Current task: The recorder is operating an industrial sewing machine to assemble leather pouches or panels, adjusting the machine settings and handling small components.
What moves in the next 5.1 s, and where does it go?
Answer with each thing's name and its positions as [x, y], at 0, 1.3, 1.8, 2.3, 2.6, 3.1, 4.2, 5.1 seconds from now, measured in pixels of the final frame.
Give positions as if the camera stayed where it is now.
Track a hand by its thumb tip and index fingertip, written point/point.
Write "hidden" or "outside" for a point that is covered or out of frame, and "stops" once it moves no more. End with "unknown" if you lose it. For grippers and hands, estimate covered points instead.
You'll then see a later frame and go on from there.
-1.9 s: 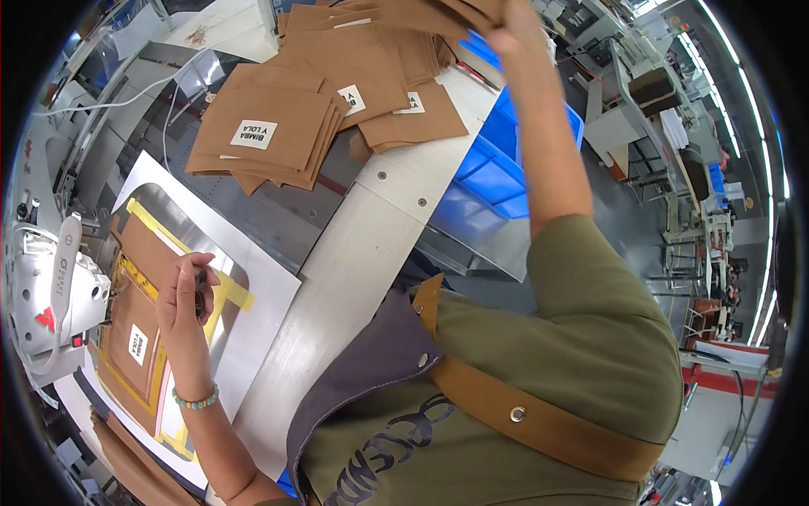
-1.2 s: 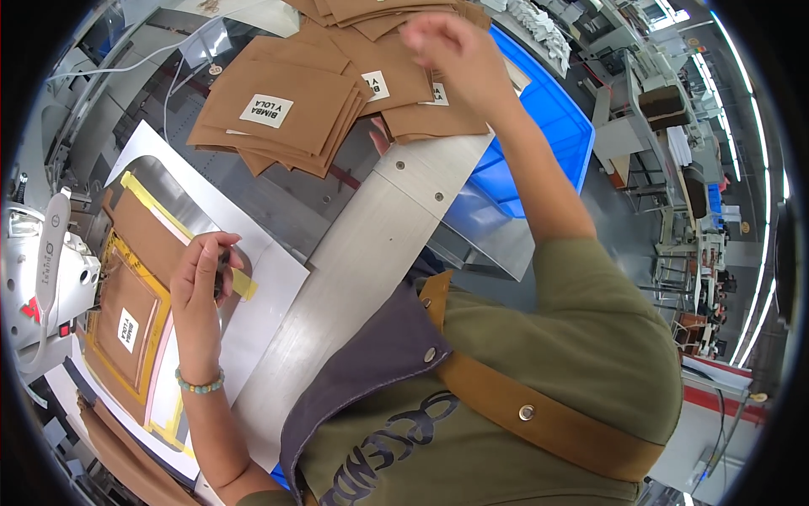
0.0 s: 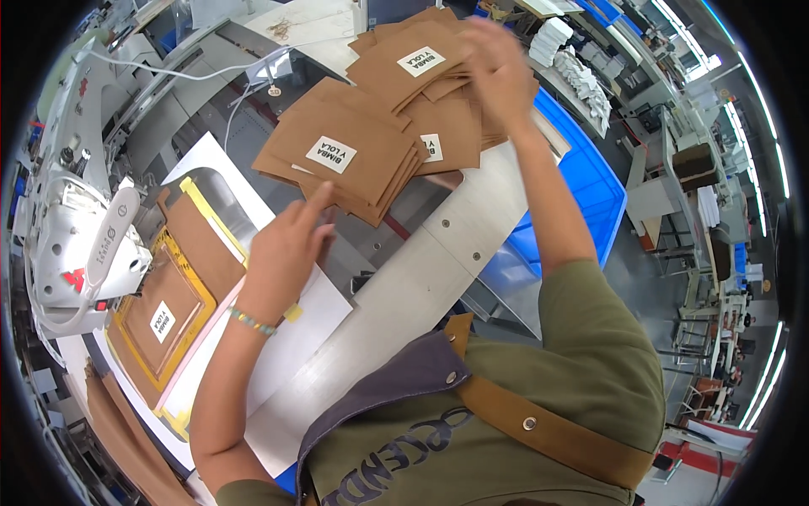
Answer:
thick stack of brown labelled pocket pieces: [341, 149] [318, 130] [403, 18] [392, 87] [392, 87] [392, 87] [409, 111] [375, 123]
single brown labelled pocket piece: hidden hidden hidden hidden [470, 52] outside [407, 71] [407, 71]
left hand: [325, 225]/[319, 190] [323, 293]/[321, 257] [331, 289]/[327, 252] [357, 156]/[351, 116] [385, 134]/[378, 98] [401, 132]/[390, 104] [347, 121]/[337, 113] [212, 219]/[248, 212]
right hand: [465, 55]/[464, 37] [365, 153]/[343, 141] [468, 2]/outside [469, 80]/[461, 37] [488, 64]/[483, 35] outside [469, 80]/[473, 72] [363, 81]/[359, 55]

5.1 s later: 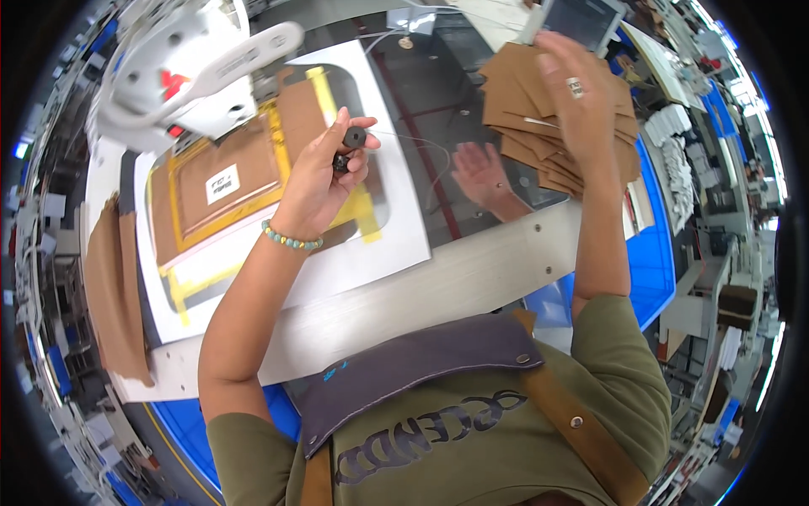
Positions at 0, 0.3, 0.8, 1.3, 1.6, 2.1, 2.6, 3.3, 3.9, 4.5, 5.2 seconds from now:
bobbin of brown thread: [355, 137] [330, 150] [291, 175] [281, 184] [277, 183] [280, 169] [276, 177] [268, 176] [247, 173] [306, 197] [304, 198]
dark metal bobbin case: [340, 163] [286, 213] [260, 197] [264, 178] [268, 179] [265, 202] [254, 203] [241, 204] [245, 207] [270, 213] [265, 215]
left hand: [340, 110]/[372, 124] [288, 172]/[304, 154] [249, 188]/[271, 161] [259, 181]/[262, 160] [263, 184]/[272, 163] [259, 183]/[262, 164] [264, 181]/[279, 169] [275, 187]/[261, 177] [233, 179]/[254, 172] [309, 212]/[295, 194] [309, 215]/[297, 201]
right hand: [540, 72]/[541, 49] [304, 199]/[281, 176] [302, 187]/[288, 171] [296, 190]/[280, 177] [296, 181]/[265, 166] [280, 186]/[265, 159] [283, 195]/[269, 167] [291, 198]/[293, 192] [304, 197]/[306, 194] [299, 176]/[298, 174] [300, 179]/[307, 179]

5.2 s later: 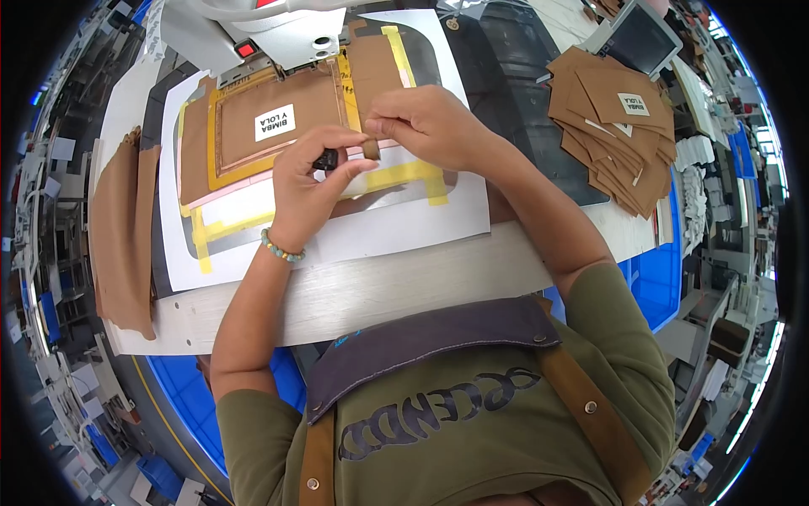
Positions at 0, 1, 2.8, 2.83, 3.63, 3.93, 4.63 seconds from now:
bobbin of brown thread: [370, 149] [348, 128] [338, 130] [338, 131] hidden hidden hidden
dark metal bobbin case: [325, 159] [310, 150] [339, 133] [339, 133] [341, 135] [342, 124] [333, 132]
left hand: [372, 167]/[363, 150] [348, 144]/[339, 121] [339, 133]/[326, 106] [339, 133]/[326, 106] [333, 145]/[339, 126] [343, 146]/[351, 125] [341, 140]/[321, 105]
right hand: [374, 128]/[377, 130] [376, 111]/[361, 106] [359, 137]/[351, 129] [363, 134]/[356, 126] [370, 107]/[368, 117] [369, 103]/[366, 109] [352, 154]/[361, 158]

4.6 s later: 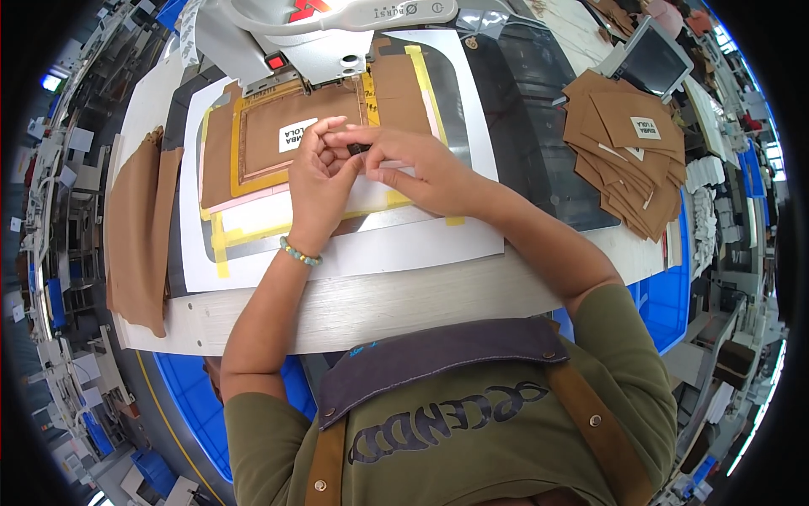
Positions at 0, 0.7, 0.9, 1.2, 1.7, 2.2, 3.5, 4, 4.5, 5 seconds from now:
dark metal bobbin case: [356, 148] [360, 142] [360, 144] [361, 144] [352, 139] [361, 146] [376, 234] [373, 165] stops
left hand: [363, 156]/[345, 121] [363, 158]/[361, 131] [363, 158]/[360, 132] [361, 158]/[360, 132] [355, 152]/[352, 128] [366, 156]/[364, 132] [369, 264]/[377, 203] [358, 165]/[366, 153] [352, 163]/[363, 154] [350, 163]/[363, 153]
right hand: [374, 171]/[383, 175] [387, 141]/[385, 151] [388, 142]/[386, 153] [382, 159]/[382, 169] [407, 125]/[412, 139] [412, 109]/[387, 98] [442, 280]/[428, 280] [381, 153]/[373, 152] stops

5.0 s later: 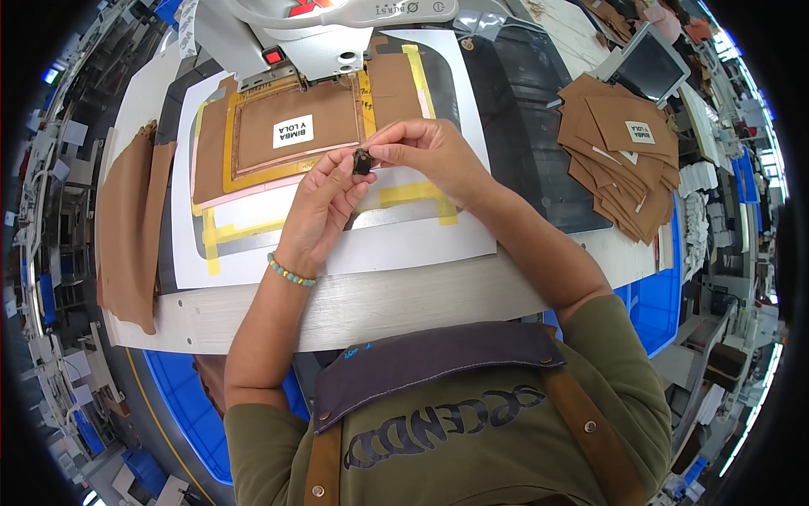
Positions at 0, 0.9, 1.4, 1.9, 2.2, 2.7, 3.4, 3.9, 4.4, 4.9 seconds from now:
dark metal bobbin case: [362, 161] [365, 163] [345, 153] hidden hidden hidden hidden hidden hidden hidden
left hand: [344, 160]/[357, 151] [346, 160]/[359, 153] [345, 158]/[338, 138] [246, 409]/[259, 411] [307, 336]/[298, 323] [299, 302]/[285, 296] [305, 301]/[291, 294] [306, 299]/[292, 291] [306, 295]/[292, 287] [323, 345]/[319, 329]
right hand: [375, 152]/[366, 151] [374, 155]/[363, 154] [400, 120]/[388, 129] [471, 207]/[461, 210] [444, 206]/[435, 191] [444, 203]/[435, 182] [446, 204]/[436, 182] [447, 204]/[437, 181] [447, 205]/[437, 181] [390, 142]/[367, 109]

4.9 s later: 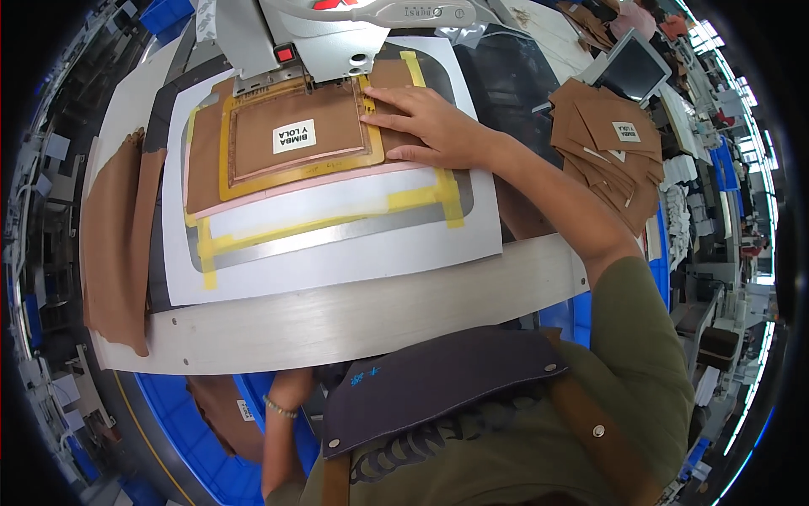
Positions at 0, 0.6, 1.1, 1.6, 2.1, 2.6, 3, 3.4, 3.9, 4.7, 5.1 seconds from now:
brown fabric panel with labelled pocket: [300, 130] [303, 131] [306, 129] [304, 121] [303, 108] [315, 97] [307, 97] [304, 95] [382, 79] [324, 122] [233, 193]
yellow-framed sewing template on white sheet: [321, 170] [323, 169] [322, 170] [321, 158] [322, 136] [328, 122] [324, 126] [320, 128] [388, 115] [408, 120] [409, 121]
left hand: [323, 359]/[319, 342] [311, 164]/[327, 134] [319, 170]/[339, 148] [322, 164]/[339, 143] [322, 134]/[334, 115] [299, 126]/[309, 109] [211, 148]/[208, 122] [216, 159]/[213, 132] [276, 134]/[273, 104] [224, 166]/[219, 169] [158, 258]/[148, 263]
right hand: [391, 147]/[368, 114] [388, 156]/[363, 118] [387, 158]/[364, 124] [384, 143]/[363, 113] [381, 111]/[367, 83] [440, 117]/[426, 102] [472, 127]/[460, 108] [427, 118]/[415, 108] [495, 110]/[488, 106] [513, 129]/[510, 118] [514, 122]/[507, 115]

